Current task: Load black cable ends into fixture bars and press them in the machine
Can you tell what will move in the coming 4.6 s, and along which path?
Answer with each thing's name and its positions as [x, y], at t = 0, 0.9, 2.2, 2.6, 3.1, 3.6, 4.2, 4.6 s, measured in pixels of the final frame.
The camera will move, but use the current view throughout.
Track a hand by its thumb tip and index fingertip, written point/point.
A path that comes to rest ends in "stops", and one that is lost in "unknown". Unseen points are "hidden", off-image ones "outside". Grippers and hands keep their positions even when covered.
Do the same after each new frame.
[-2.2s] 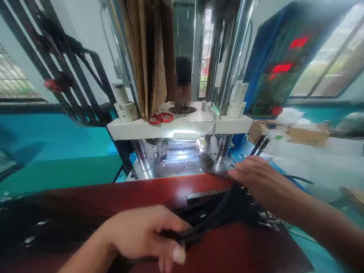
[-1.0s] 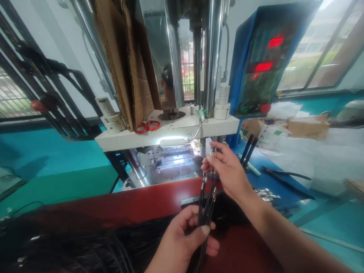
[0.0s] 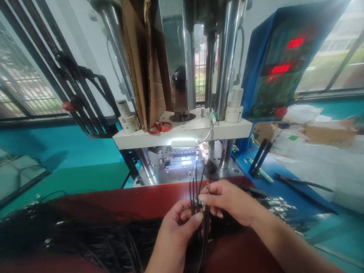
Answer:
bundle of black cables with metal ends: [201, 221] [205, 225] [203, 225] [203, 223] [203, 222] [200, 219] [195, 221] [184, 222]
left hand: [206, 212]/[203, 204] [229, 245]/[221, 225] [204, 223]/[205, 215] [205, 224]/[205, 215] [209, 235]/[204, 217] [212, 226]/[207, 210] [203, 209]/[206, 205] [192, 207]/[193, 201]
right hand: [200, 200]/[202, 206] [204, 188]/[202, 188] [202, 211]/[199, 199] [198, 209]/[199, 205] [199, 210]/[195, 193] [196, 207]/[204, 219] [199, 202]/[200, 181] [194, 229]/[198, 222]

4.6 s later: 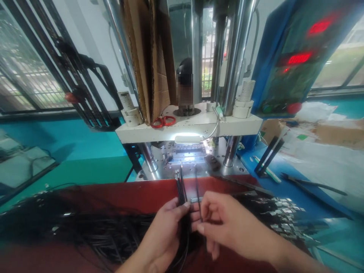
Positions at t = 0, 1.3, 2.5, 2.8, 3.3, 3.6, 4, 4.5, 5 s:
bundle of black cables with metal ends: [185, 220] [207, 223] [201, 223] [200, 224] [202, 225] [204, 226] [205, 226] [211, 226] [209, 224]
left hand: [194, 205]/[195, 198] [210, 219]/[211, 211] [197, 206]/[202, 208] [198, 206]/[201, 213] [200, 203]/[203, 207] [205, 207]/[208, 206] [206, 206]/[209, 210] [208, 210]/[213, 214] [213, 228]/[214, 232]
right hand: [196, 228]/[200, 220] [209, 178]/[199, 167] [201, 190]/[200, 195] [203, 189]/[206, 195] [203, 196]/[201, 193] [203, 195]/[202, 195] [202, 190]/[202, 192] [201, 194]/[205, 197] [204, 191]/[208, 196]

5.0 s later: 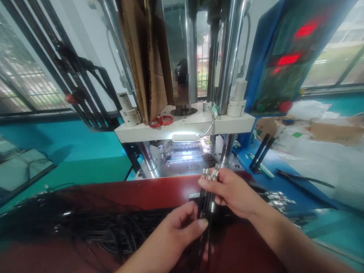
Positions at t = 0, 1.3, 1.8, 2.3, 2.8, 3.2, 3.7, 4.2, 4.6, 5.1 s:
bundle of black cables with metal ends: [205, 215] [205, 212] [199, 214] [189, 212] [190, 206] [186, 203] [189, 197] [188, 198] [187, 205] [189, 204]
slotted metal fixture bar: [249, 184] [249, 184] [249, 184] [234, 177] [211, 173] [204, 172] [201, 165] [199, 166] [196, 165] [198, 168]
left hand: [209, 218]/[210, 221] [214, 217]/[217, 217] [209, 209]/[217, 218] [197, 194]/[197, 195] [196, 184]/[195, 182] [200, 181]/[199, 181] [202, 182]/[200, 185] [203, 183]/[203, 191] [204, 185]/[203, 193] [200, 182]/[201, 187]
right hand: [200, 184]/[205, 190] [201, 181]/[207, 188] [196, 189]/[195, 170] [234, 172]/[232, 170] [221, 176]/[218, 176] [202, 173]/[199, 172] [206, 164]/[200, 162] [205, 166]/[200, 162] [204, 170]/[198, 164] [204, 169]/[199, 166]

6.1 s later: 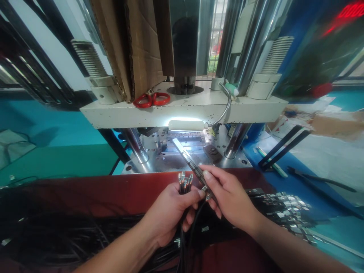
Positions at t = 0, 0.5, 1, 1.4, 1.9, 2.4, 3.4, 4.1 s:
left hand: [204, 191]/[199, 203] [194, 180]/[195, 184] [198, 181]/[196, 190] [201, 185]/[201, 195] [196, 184]/[199, 185] [193, 180]/[190, 187] [195, 181]/[196, 186] [189, 178]/[188, 184]
right hand: [206, 174]/[200, 164] [208, 172]/[202, 165] [206, 174]/[199, 167] [205, 176]/[198, 168] [209, 172]/[201, 165] [207, 174]/[200, 166] [203, 180]/[195, 170] [206, 176]/[197, 169]

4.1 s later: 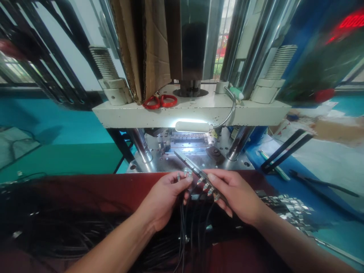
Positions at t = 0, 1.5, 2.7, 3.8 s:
left hand: [194, 177]/[193, 183] [191, 176]/[192, 183] [179, 174]/[179, 180] [183, 176]/[180, 187]

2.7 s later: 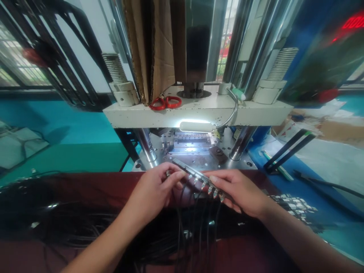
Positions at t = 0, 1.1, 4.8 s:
bundle of black cables with metal ends: [196, 217] [192, 214] [198, 164]
slotted metal fixture bar: [202, 179] [202, 179] [193, 139]
left hand: [184, 171]/[183, 178] [187, 174]/[184, 184] [193, 169]/[190, 165]
right hand: [211, 179]/[202, 172] [209, 178]/[201, 172] [206, 144]/[206, 139]

